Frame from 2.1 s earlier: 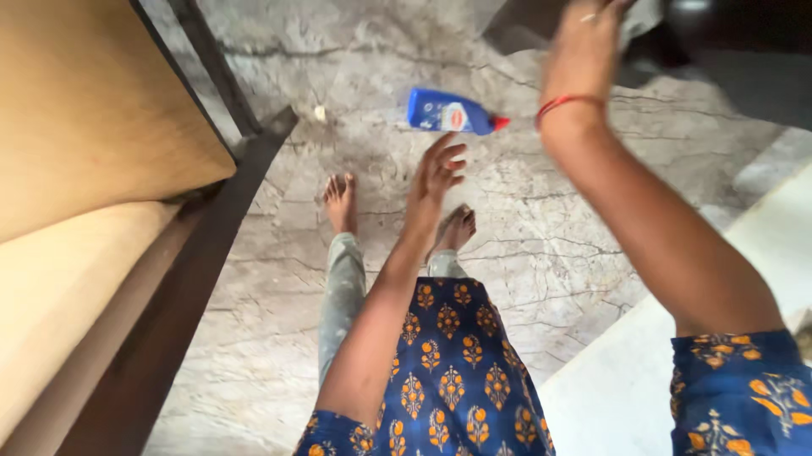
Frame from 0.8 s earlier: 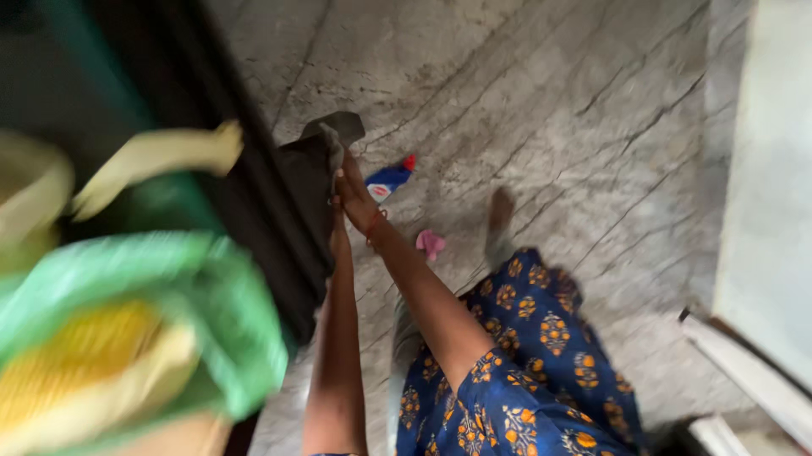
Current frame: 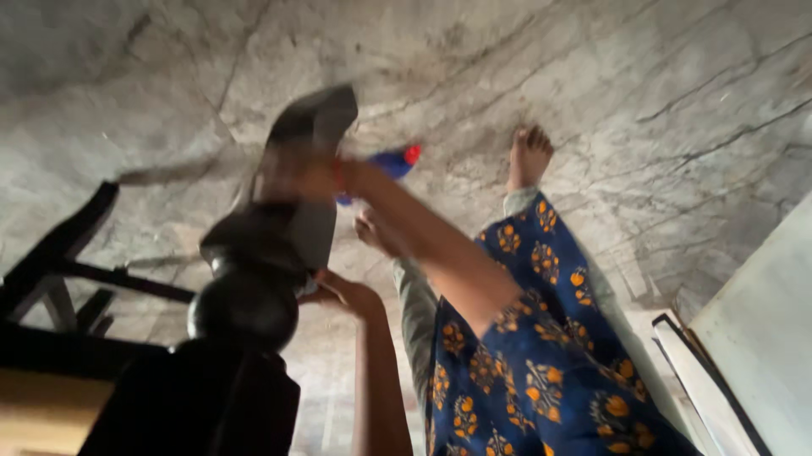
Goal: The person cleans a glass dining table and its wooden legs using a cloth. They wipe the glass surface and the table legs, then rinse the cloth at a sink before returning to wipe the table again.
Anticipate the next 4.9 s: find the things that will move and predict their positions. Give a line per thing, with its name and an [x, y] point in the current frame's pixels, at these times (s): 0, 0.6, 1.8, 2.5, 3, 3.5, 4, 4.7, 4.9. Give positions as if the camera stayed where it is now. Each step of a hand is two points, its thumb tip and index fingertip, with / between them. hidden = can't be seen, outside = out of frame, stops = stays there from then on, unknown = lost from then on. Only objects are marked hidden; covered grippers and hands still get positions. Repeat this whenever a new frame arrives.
grey cloth: [316, 139] [319, 104] hidden hidden hidden hidden hidden hidden hidden
left hand: [320, 273]/[284, 301] [324, 272]/[302, 292] unknown
right hand: [268, 183]/[254, 159] [307, 92]/[313, 81] unknown

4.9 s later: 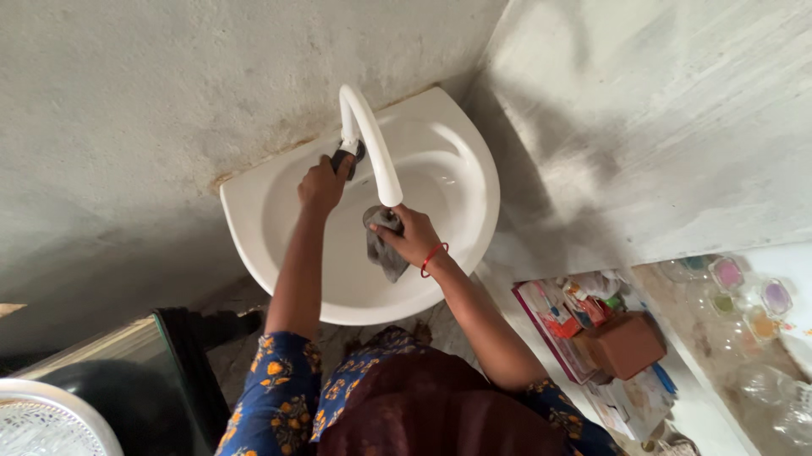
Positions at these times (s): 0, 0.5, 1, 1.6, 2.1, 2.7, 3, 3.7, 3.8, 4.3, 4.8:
grey cloth: [384, 242] [382, 231] [371, 245] [372, 241] [408, 221] [364, 221] [391, 233] [374, 229] [371, 225] [378, 240] [400, 226]
left hand: [348, 157]/[324, 162] [353, 167]/[335, 155] [339, 163]/[322, 149] [360, 180]/[347, 170] [409, 219]/[398, 216] [395, 234]/[392, 226] [386, 224]/[377, 221] [346, 212]/[351, 202] [348, 207]/[353, 200] [388, 238]/[379, 217] [409, 231]/[398, 220]
right hand: [371, 228]/[382, 211] [384, 233]/[374, 207] [378, 238]/[373, 221] [382, 231]/[377, 220] [413, 219]/[410, 206] [404, 206]/[382, 216] [393, 218]/[381, 214] [396, 217]/[388, 214] [398, 215]/[389, 213] [380, 225]/[375, 217] [409, 203]/[405, 199]

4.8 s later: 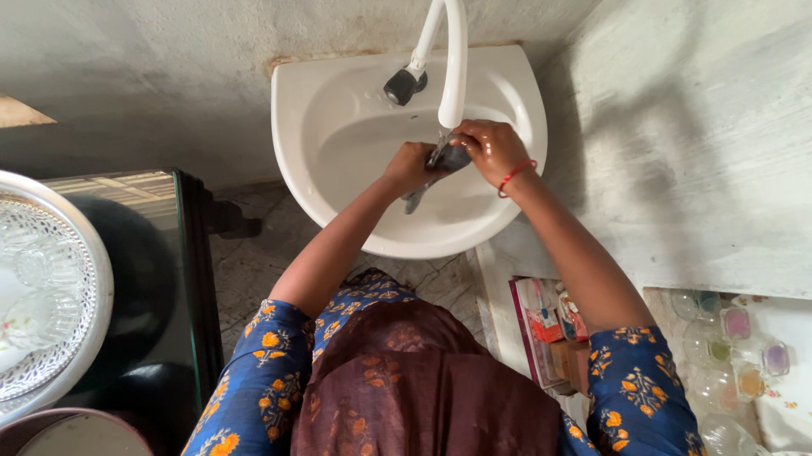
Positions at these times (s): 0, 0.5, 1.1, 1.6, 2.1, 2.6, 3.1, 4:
grey cloth: [439, 165] [454, 150] [444, 160] [445, 171] [414, 159] [427, 166] [444, 175] [392, 184]
left hand: [442, 177]/[435, 163] [415, 170]/[425, 155] [434, 153]/[430, 137] [438, 152]/[445, 136] [416, 190]/[407, 161] [428, 189]/[424, 184] [439, 183]/[435, 161] [384, 184]/[388, 170]
right hand: [459, 139]/[456, 134] [490, 122]/[488, 125] [470, 128]/[473, 131] [446, 162]/[446, 154] [415, 143]/[418, 133] [440, 162]/[437, 148] [470, 159]/[443, 160] [396, 163]/[390, 170]

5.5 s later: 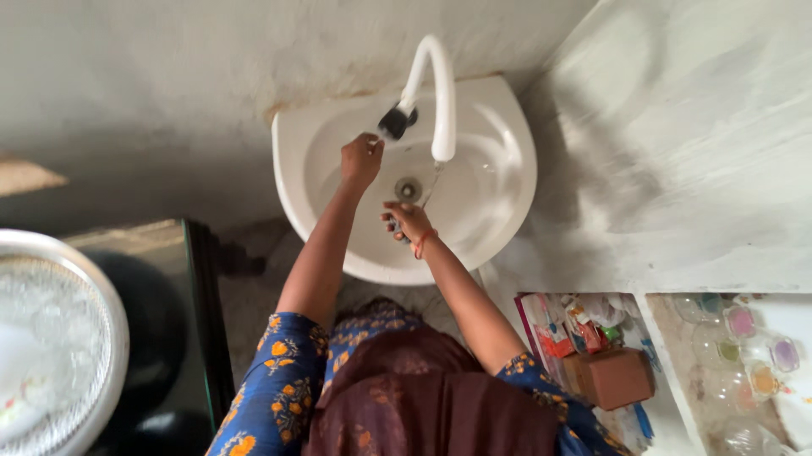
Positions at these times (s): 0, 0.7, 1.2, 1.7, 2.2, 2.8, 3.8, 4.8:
grey cloth: [398, 228] [404, 205] [415, 210] [437, 181] [421, 203] [424, 185] hidden outside
left hand: [382, 142]/[376, 139] [394, 138]/[383, 120] [390, 131]/[376, 129] [383, 132]/[384, 121] [395, 142]/[380, 119] [397, 139]/[376, 130] [388, 156]/[368, 132] outside
right hand: [389, 207]/[384, 207] [417, 188]/[404, 192] [413, 187]/[410, 197] [428, 170]/[431, 195] [417, 196]/[415, 202] [418, 171]/[418, 182] [422, 188]/[427, 214] [311, 455]/[311, 455]

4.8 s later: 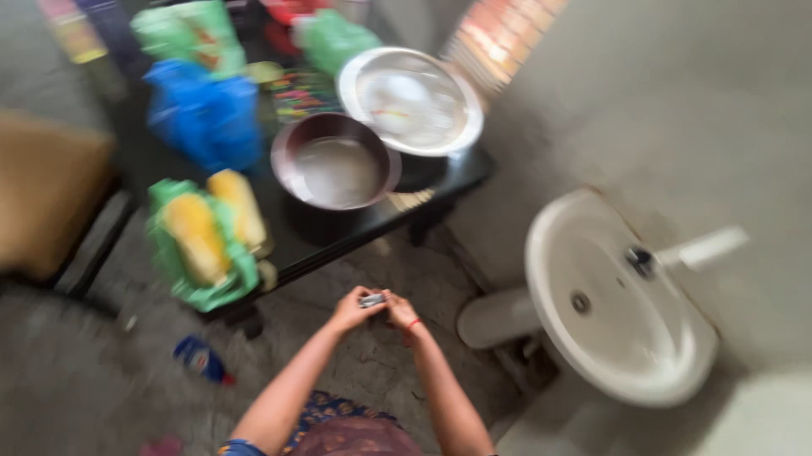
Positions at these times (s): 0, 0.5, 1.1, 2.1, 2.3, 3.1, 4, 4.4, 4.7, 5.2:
grey cloth: [372, 300] [104, 398] outside outside outside outside outside outside outside outside
left hand: [388, 304]/[375, 293] [73, 403]/[68, 395] outside outside outside outside outside outside outside outside
right hand: [387, 291]/[377, 295] [115, 363]/[126, 363] outside outside outside outside outside outside outside outside

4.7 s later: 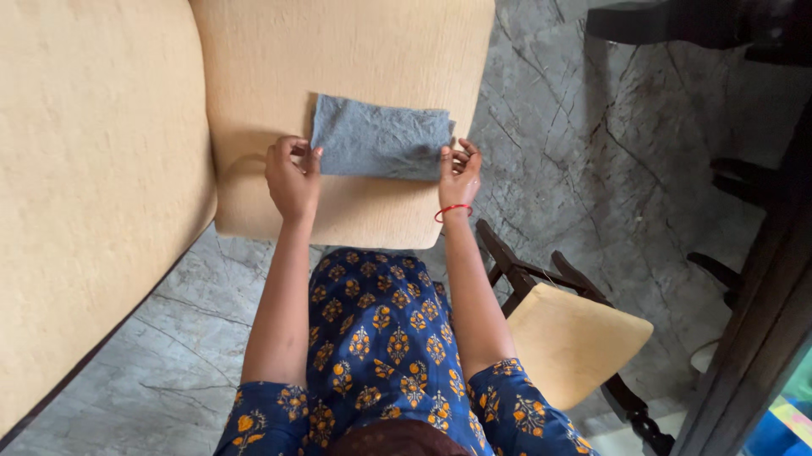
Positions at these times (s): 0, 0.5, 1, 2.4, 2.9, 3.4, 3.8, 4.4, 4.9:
grey cloth: [381, 141] [381, 144] [378, 180] [343, 154] [367, 160] [648, 256] [725, 338] [805, 374] [764, 446]
left hand: [317, 146]/[305, 144] [320, 108]/[313, 106] [321, 233]/[317, 231] [303, 133]/[297, 126] [371, 165]/[354, 147] [654, 299]/[676, 272] [752, 322]/[739, 322] outside [794, 444]/[759, 439]
right hand: [444, 149]/[457, 143] [457, 148]/[461, 146] [436, 227]/[438, 224] [330, 180]/[339, 156] [429, 216]/[425, 208] [635, 243]/[622, 230] [752, 360]/[739, 339] outside outside

